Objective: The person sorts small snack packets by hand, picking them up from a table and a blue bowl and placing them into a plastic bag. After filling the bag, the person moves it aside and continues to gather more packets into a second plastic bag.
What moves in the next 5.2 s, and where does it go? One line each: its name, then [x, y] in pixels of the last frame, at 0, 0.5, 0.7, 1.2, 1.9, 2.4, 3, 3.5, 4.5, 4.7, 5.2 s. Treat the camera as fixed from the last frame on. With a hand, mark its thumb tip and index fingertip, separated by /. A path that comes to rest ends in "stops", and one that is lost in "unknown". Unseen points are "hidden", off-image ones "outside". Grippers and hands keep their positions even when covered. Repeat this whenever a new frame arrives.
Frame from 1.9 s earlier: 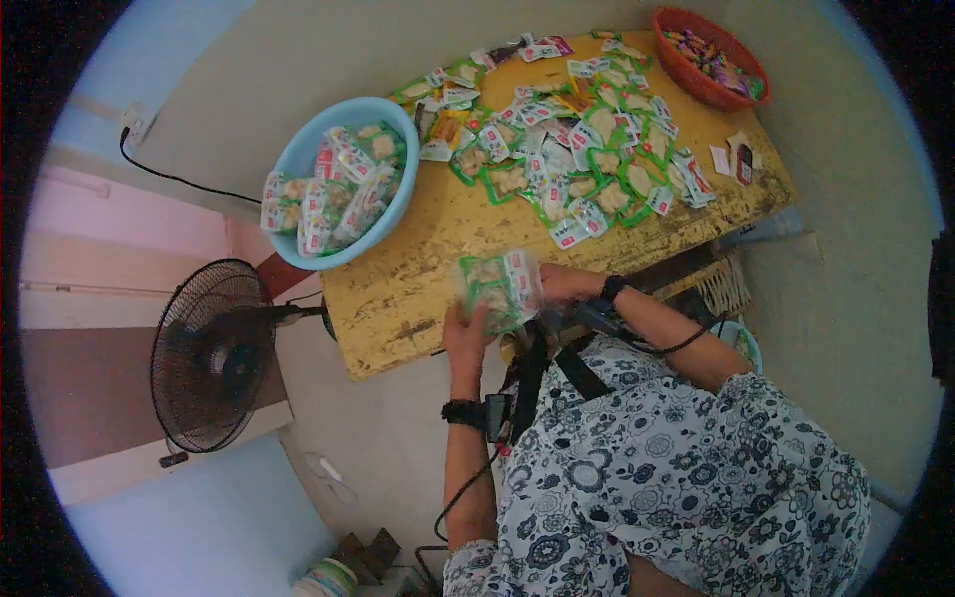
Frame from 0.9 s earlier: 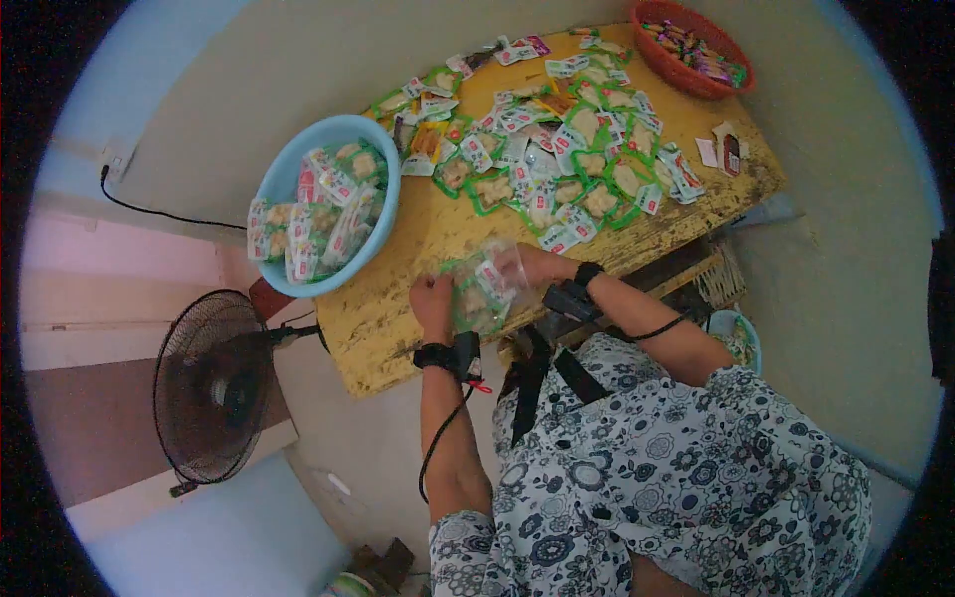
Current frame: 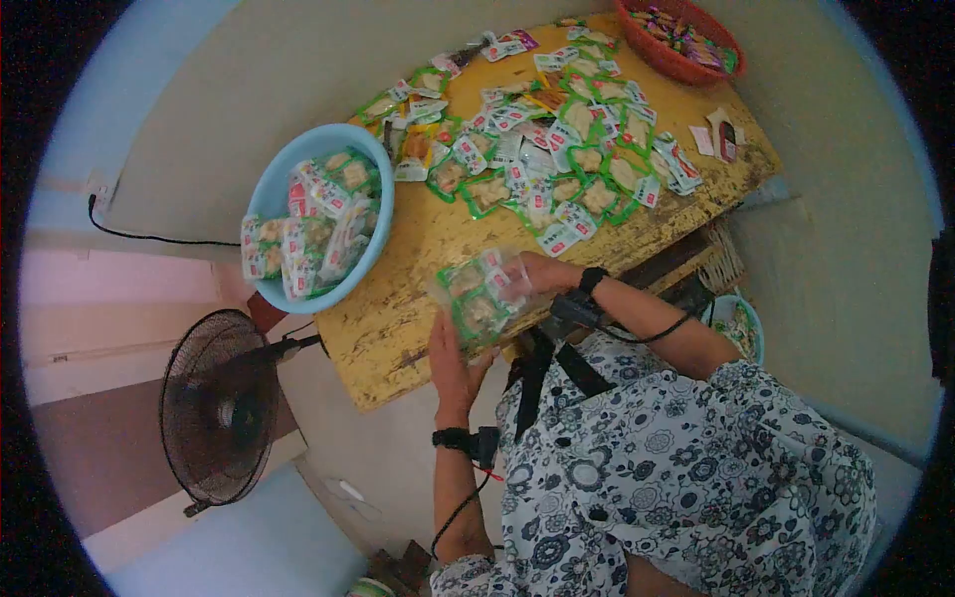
clear plastic zip bag of snack packets: [480, 296] [478, 288] [484, 294] [486, 289] [487, 295] [489, 293] [484, 288] [492, 286] [471, 275] [471, 270] [471, 281]
green and white snack packet: [494, 190] [494, 190] [494, 190] [494, 190] [510, 217] [550, 236] [553, 276] [537, 276] [523, 280] [528, 277] hidden
left hand: [488, 346]/[445, 309] [484, 330]/[464, 293] [484, 340]/[472, 305] [480, 341]/[470, 304] [482, 341]/[476, 310] [475, 342]/[472, 313] [470, 336]/[472, 305] [500, 317]/[474, 291] [506, 268]/[482, 267] [506, 273]/[487, 270] [520, 274]/[509, 272]
right hand: [501, 295]/[501, 288] [495, 297]/[496, 293] [495, 295]/[502, 301] [525, 268]/[535, 275] [513, 223]/[499, 205] [554, 232]/[552, 214] [546, 269]/[542, 256] [530, 266]/[520, 252] [508, 264]/[491, 251] [508, 262]/[493, 253] [498, 259]/[486, 246]

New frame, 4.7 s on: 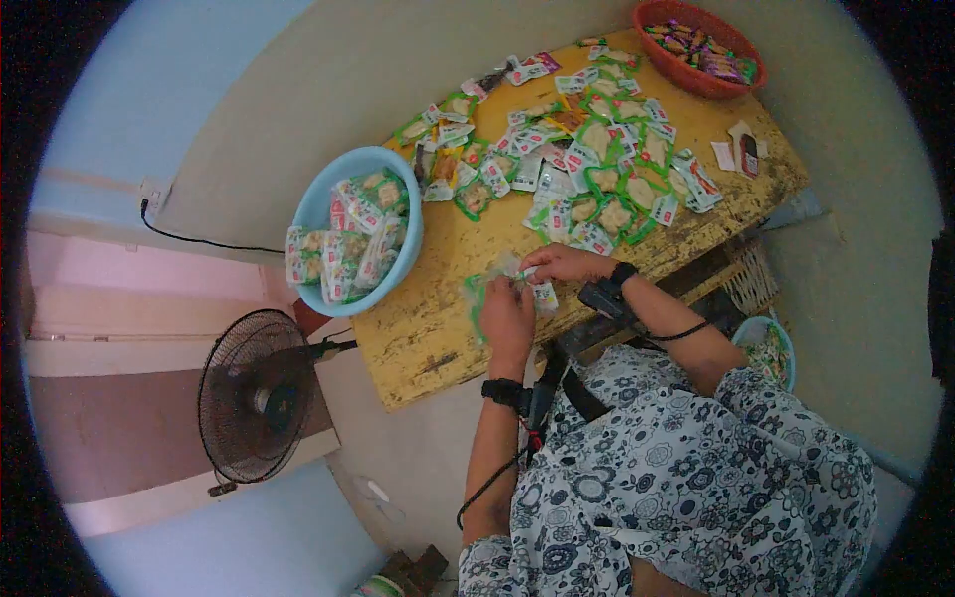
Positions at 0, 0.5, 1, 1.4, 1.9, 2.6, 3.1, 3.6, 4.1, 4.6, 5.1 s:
clear plastic zip bag of snack packets: [497, 287] [496, 297] [493, 297] [516, 286] [505, 289] [540, 312] [556, 326] [541, 319] [526, 333] [526, 343] [526, 342]
left hand: [529, 290]/[512, 287] [541, 291]/[532, 289] [538, 286]/[533, 282] [491, 278]/[480, 248] [496, 270]/[489, 256] [507, 333]/[484, 313] [523, 351]/[510, 335] [540, 348]/[531, 332] [510, 372]/[512, 344] [550, 388]/[526, 357] [554, 380]/[532, 357]
right hand: [532, 279]/[518, 271] [523, 276]/[512, 264] [523, 269]/[512, 258] [567, 297]/[569, 272] [551, 273]/[556, 273] [544, 272]/[542, 270] [572, 282]/[570, 279] [579, 284]/[576, 254] [578, 334]/[562, 323] [576, 327]/[579, 331] [581, 337]/[572, 322]

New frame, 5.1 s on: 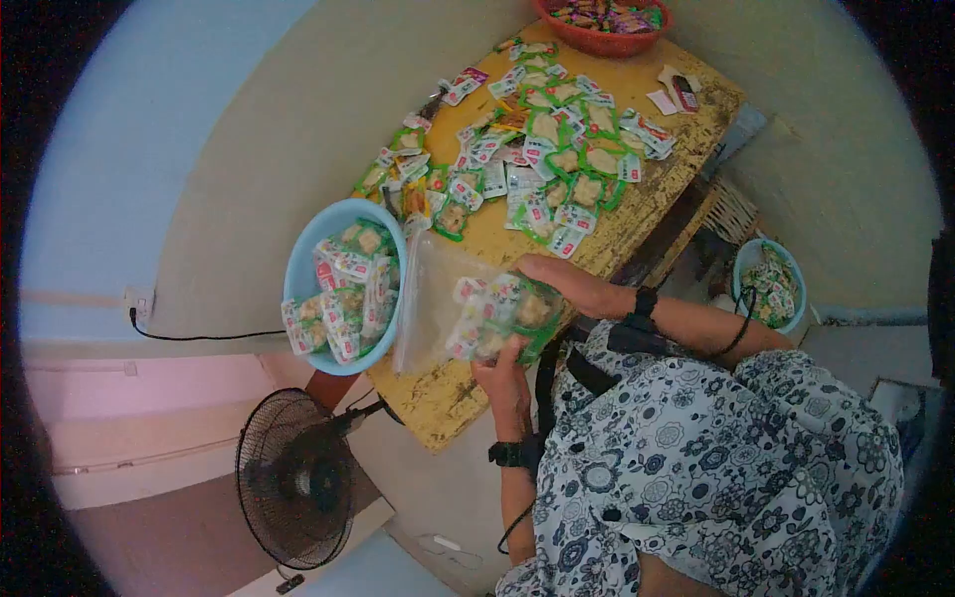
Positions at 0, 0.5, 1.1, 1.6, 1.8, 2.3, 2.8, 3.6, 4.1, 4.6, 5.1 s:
clear plastic zip bag of snack packets: [477, 309] [481, 297] [475, 302] [482, 295] [488, 295] [509, 311] [507, 312] [499, 323] [495, 313] [500, 307] [505, 311]
left hand: [514, 337]/[490, 321] [526, 342]/[501, 318] [503, 320]/[468, 313] [507, 326]/[474, 306] [510, 328]/[485, 312] [488, 328]/[482, 310] [509, 328]/[474, 303] [515, 339]/[470, 307] [497, 334]/[476, 308] [485, 312]/[479, 312] [480, 310]/[470, 304]
right hand: [528, 288]/[516, 276] [519, 294]/[506, 274] [563, 274]/[558, 283] [535, 309]/[520, 262] [530, 301]/[511, 262] [537, 300]/[515, 277] [539, 295]/[519, 268] [526, 295]/[507, 298] [537, 307]/[523, 308] [545, 315]/[539, 308] [555, 314]/[547, 306]

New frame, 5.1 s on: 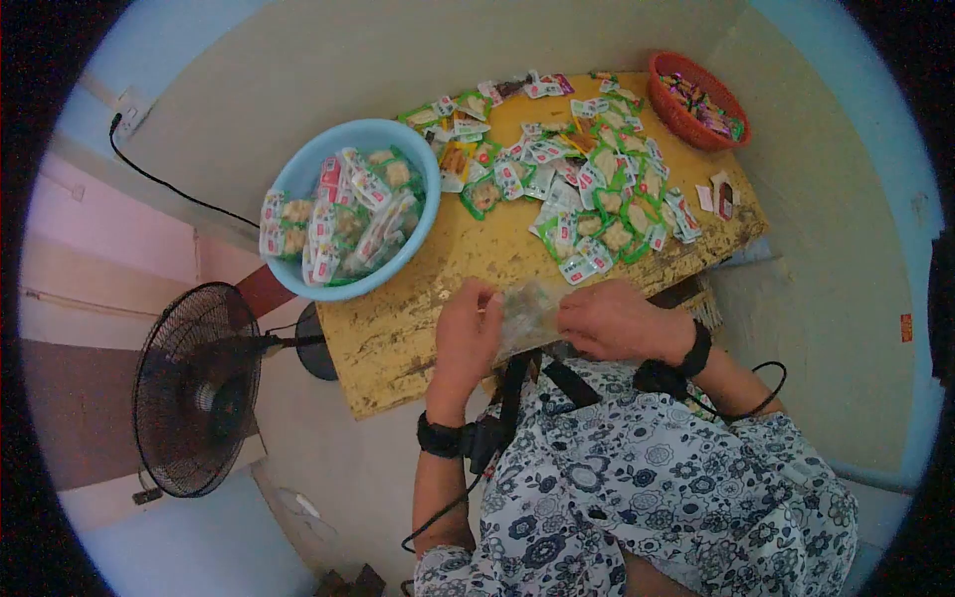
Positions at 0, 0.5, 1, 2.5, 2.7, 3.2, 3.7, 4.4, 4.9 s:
clear plastic zip bag of snack packets: [528, 315] [531, 301] [544, 294] [517, 287] [525, 287] stops
left hand: [504, 304]/[494, 294] [496, 303]/[491, 298] [525, 311]/[515, 290] [498, 261]/[491, 269] stops
right hand: [574, 338]/[571, 327] [575, 329]/[572, 316] [582, 330]/[578, 319] [555, 275]/[545, 269] [548, 273]/[539, 263] [542, 276]/[534, 267] [538, 276]/[536, 269] [532, 284]/[523, 275] [541, 276]/[539, 269]

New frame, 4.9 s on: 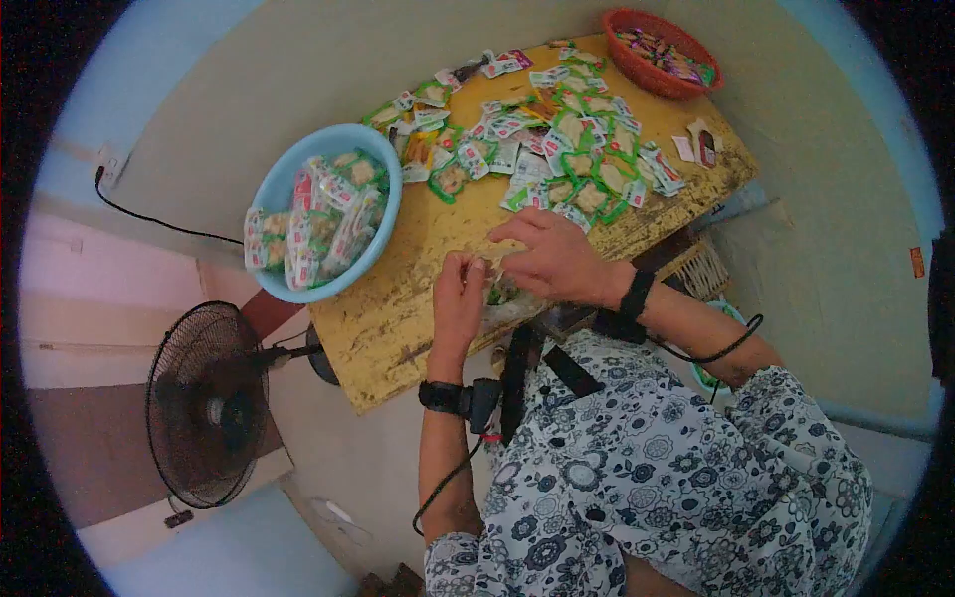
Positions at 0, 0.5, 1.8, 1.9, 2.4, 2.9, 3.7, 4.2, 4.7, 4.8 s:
clear plastic zip bag of snack packets: [507, 296] [506, 303] [501, 302] [498, 306] [501, 312] [499, 310] [518, 287] [531, 287] [536, 301] [536, 303]
green and white snack packet: hidden [525, 275] [514, 276] [510, 274] [503, 275] [503, 275] [520, 274] [533, 266] [531, 281] [529, 289]
left hand: [479, 261]/[475, 269] [478, 261]/[477, 270] [473, 261]/[475, 267] [472, 260]/[474, 267] [482, 263]/[469, 255] [475, 261]/[476, 249] [490, 282]/[486, 269] [488, 275]/[485, 270] [500, 290]/[504, 277] [502, 287]/[502, 286]
right hand: [521, 275]/[517, 268] [536, 241]/[507, 208] [552, 279]/[535, 274] [546, 271]/[532, 268] [541, 263]/[533, 255] [536, 270]/[511, 260] [569, 267]/[548, 257] [591, 254]/[568, 242] [596, 266]/[569, 252] [592, 271]/[567, 258]

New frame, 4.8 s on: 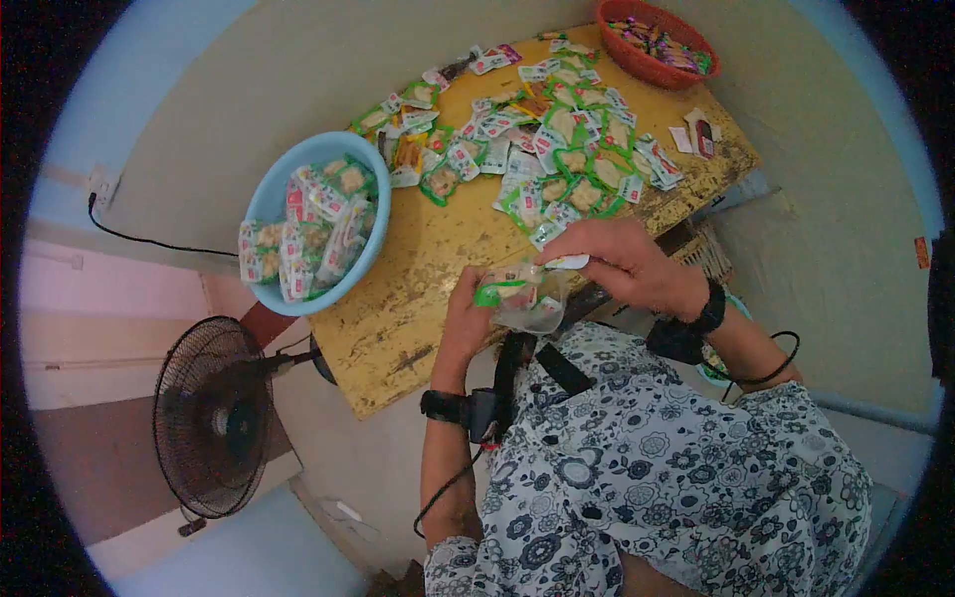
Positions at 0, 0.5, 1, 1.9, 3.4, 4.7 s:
clear plastic zip bag of snack packets: [528, 301] [525, 301] [537, 292] [512, 283] [474, 257] [472, 270]
green and white snack packet: [518, 287] [531, 307] hidden hidden hidden hidden
left hand: [496, 287]/[496, 286] [490, 283]/[493, 282] [522, 269]/[520, 274] [484, 266]/[485, 268] [482, 282]/[460, 255] [486, 300]/[465, 281]
right hand: [582, 266]/[555, 254] [576, 290]/[554, 281] [556, 286]/[535, 275] [522, 273]/[513, 260] [536, 263]/[533, 214] [561, 307]/[555, 300]

